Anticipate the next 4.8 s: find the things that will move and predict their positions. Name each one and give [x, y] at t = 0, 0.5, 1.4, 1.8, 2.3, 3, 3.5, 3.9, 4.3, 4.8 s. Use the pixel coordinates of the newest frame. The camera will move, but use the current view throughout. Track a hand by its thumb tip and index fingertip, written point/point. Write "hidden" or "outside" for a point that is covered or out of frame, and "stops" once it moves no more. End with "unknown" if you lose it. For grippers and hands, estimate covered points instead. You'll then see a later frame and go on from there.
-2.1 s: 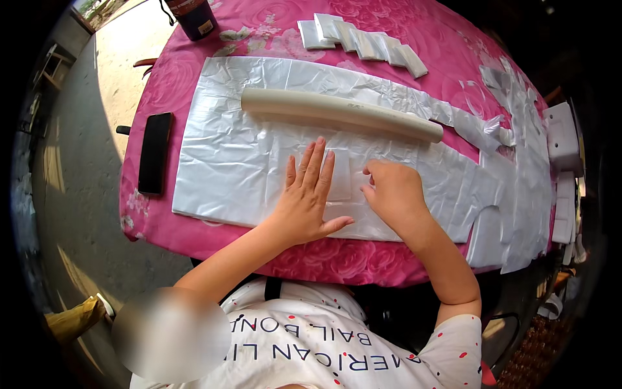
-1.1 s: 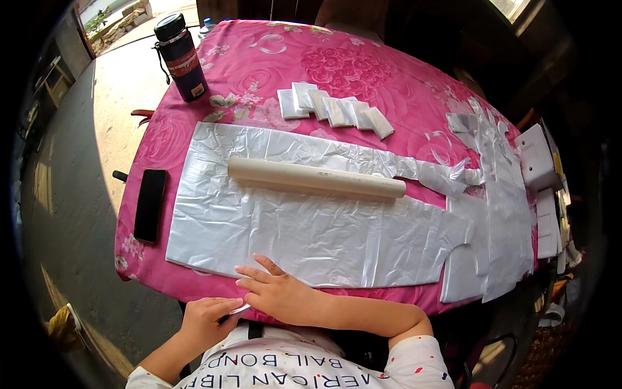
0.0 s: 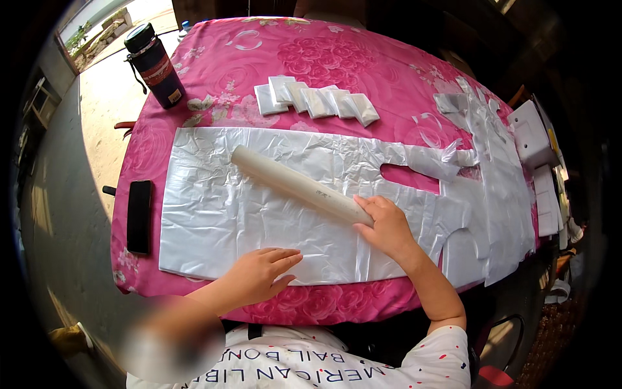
white plastic pipe: [305, 187] [345, 236] [358, 231] [358, 233] stops
thin white plastic bag: [296, 212] [296, 212] [329, 212] [304, 220] [294, 210] [301, 206] [307, 206] [311, 206] [287, 199] [283, 204]
left hand: [291, 278]/[301, 250] [352, 264]/[340, 208] [384, 264]/[377, 230] [236, 233]/[239, 231] [213, 213]/[222, 189] [344, 249]/[344, 218] [345, 254]/[344, 220] [346, 253]/[345, 220] [352, 248]/[350, 219] [336, 157]/[336, 151]
right hand: [356, 226]/[357, 199] [406, 230]/[412, 208] [380, 269]/[388, 264] [346, 311]/[369, 295] [352, 316]/[366, 306] [364, 208]/[364, 217] [459, 143]/[453, 134] [495, 102]/[483, 82] [193, 179]/[192, 156] [350, 245]/[348, 218]

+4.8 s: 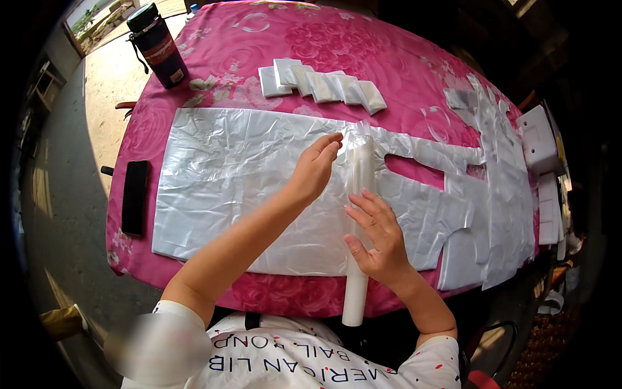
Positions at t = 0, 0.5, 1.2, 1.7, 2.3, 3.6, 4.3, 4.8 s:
white plastic pipe: [360, 229] [352, 226] [245, 210] [187, 202] [228, 191] [239, 266] [245, 272] [236, 313]
thin white plastic bag: [282, 190] [291, 196] [228, 193] [183, 186] [216, 160] [249, 236] [256, 240] [334, 194]
left hand: [340, 144]/[340, 138] [345, 132]/[330, 128] [181, 268]/[175, 247] [198, 291]/[165, 254] [227, 300]/[230, 274] [211, 300]/[228, 310] [216, 310]/[229, 309] [194, 333]/[203, 323]
right hand: [348, 237]/[347, 209] [361, 241]/[357, 212] [250, 237]/[229, 207] [169, 176]/[169, 138] [190, 170]/[207, 145] [305, 150]/[309, 147] [291, 183]/[293, 188] [381, 134]/[379, 137]

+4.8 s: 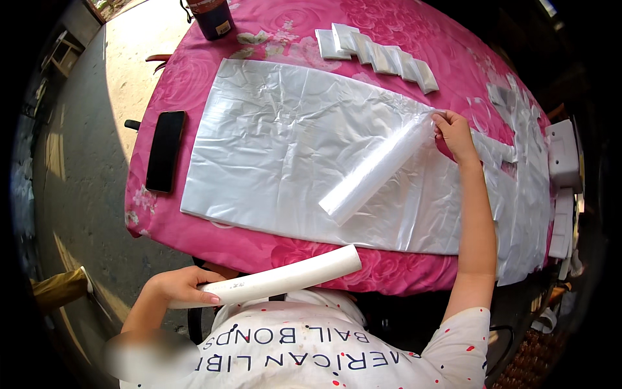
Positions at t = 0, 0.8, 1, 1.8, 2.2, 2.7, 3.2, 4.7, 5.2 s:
white plastic pipe: [267, 282] [325, 181] [317, 182] [345, 168] [357, 116] stops
thin white plastic bag: [379, 167] [342, 160] [338, 160] [340, 194] [332, 197] [334, 242] [348, 168] [336, 182] [339, 180]
left hand: [220, 302]/[230, 291] [324, 278]/[337, 224] [325, 279]/[336, 226] [333, 287]/[342, 245] [309, 278]/[322, 261] [318, 269]/[334, 229] [322, 205]/[319, 171] [319, 213]/[323, 177] [324, 192]/[323, 146]
right hand: [433, 114]/[430, 118] [380, 96]/[384, 88] [345, 192]/[347, 158] [373, 181]/[360, 160] [362, 186]/[342, 166] [343, 225]/[335, 210] [352, 196]/[351, 200] [351, 200]/[353, 197] [350, 185]/[352, 192]

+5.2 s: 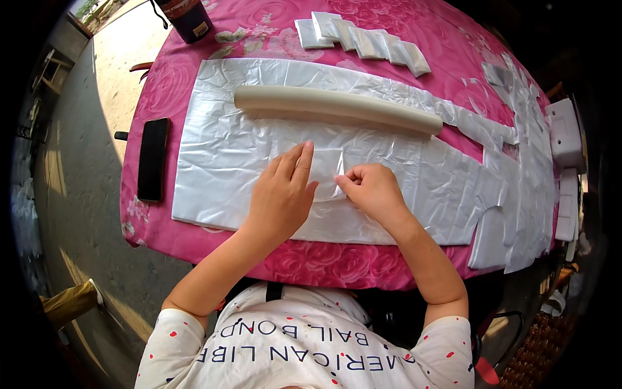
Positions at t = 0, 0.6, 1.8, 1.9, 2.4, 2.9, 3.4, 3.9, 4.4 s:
white plastic pipe: [341, 105] [341, 105] [341, 105] [341, 105] [341, 105] [355, 114] [399, 184] [417, 188] [430, 192]
thin white plastic bag: [327, 175] [331, 173] [249, 280] [275, 251] [411, 60] [419, 60] stops
thin white plastic bag: [306, 141] [306, 141] [306, 141] [306, 141] [306, 141] [306, 141] [306, 141] [358, 155] [383, 164]
left hand: [313, 188]/[307, 141] [354, 214]/[328, 152] [244, 288]/[242, 276] [248, 274]/[244, 250] [255, 268]/[255, 243] [282, 241]/[294, 216] [380, 245]/[399, 189] [409, 248]/[423, 199] [428, 231]/[434, 187]
right hand: [340, 179]/[344, 186] [340, 190]/[346, 188] [253, 287]/[253, 271] [289, 237]/[287, 232] [420, 56]/[423, 52] [404, 154]/[409, 129] [425, 215]/[438, 187] [504, 213]/[507, 207] [460, 211]/[466, 209]

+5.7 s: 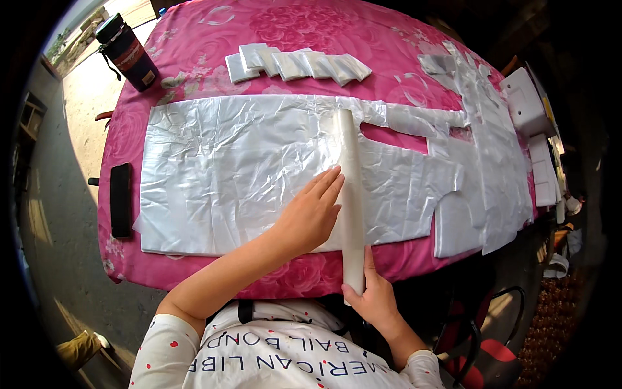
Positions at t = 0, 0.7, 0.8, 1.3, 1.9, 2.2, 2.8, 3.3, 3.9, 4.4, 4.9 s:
white plastic pipe: [351, 201] [350, 202] [350, 202] [350, 202] [350, 202] [350, 202] [350, 202] [346, 202] [231, 209] [184, 202] [165, 210]
thin white plastic bag: [277, 177] [287, 172] [287, 172] [290, 168] [274, 169] [268, 173] [270, 172] [278, 176] [218, 187] [187, 177] [169, 174]
left hand: [333, 211]/[343, 180] [335, 214]/[334, 179] [335, 214]/[333, 180] [335, 214]/[332, 180] [343, 210]/[339, 180] [319, 193]/[324, 156] [315, 159]/[305, 127] [309, 105]/[319, 123] [176, 230]/[180, 214] [184, 287]/[168, 265] [177, 304]/[194, 267]
right hand: [345, 287]/[373, 244] [360, 131]/[351, 132] [369, 117]/[360, 114] [482, 74]/[470, 59] [181, 190]/[178, 157] [367, 120]/[353, 90] [451, 130]/[451, 127] [351, 223]/[346, 189] [243, 245]/[220, 219] [170, 221]/[154, 199] [148, 177]/[161, 160]

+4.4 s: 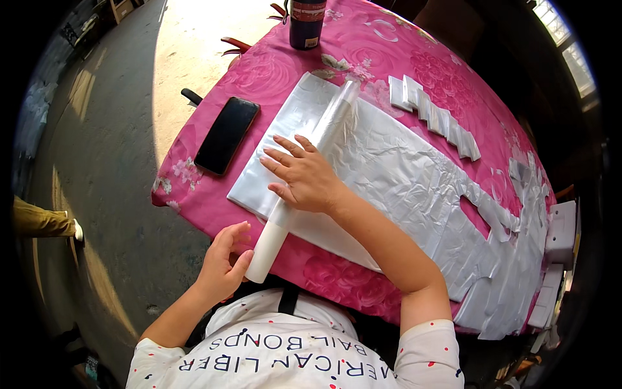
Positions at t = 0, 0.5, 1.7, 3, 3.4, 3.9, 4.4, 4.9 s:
white plastic pipe: [300, 177] [293, 177] [312, 244] [274, 286] [347, 233] [363, 218] [446, 186] [374, 201]
thin white plastic bag: [310, 156] [307, 145] [350, 220] [422, 205] [384, 205] [382, 196] [382, 199] [364, 220]
left hand: [253, 255]/[246, 225] [259, 274]/[282, 242] [273, 270]/[283, 296] [231, 308]/[235, 305] [326, 238]/[333, 210] [339, 294]/[366, 257] [341, 295]/[368, 262] [339, 302]/[364, 274]
right hand: [273, 185]/[266, 155] [298, 137]/[299, 126] [414, 163]/[411, 161] [469, 173]/[467, 176] [423, 155]/[421, 158] [427, 162]/[432, 147] [446, 225]/[459, 204] [399, 220]/[398, 197]

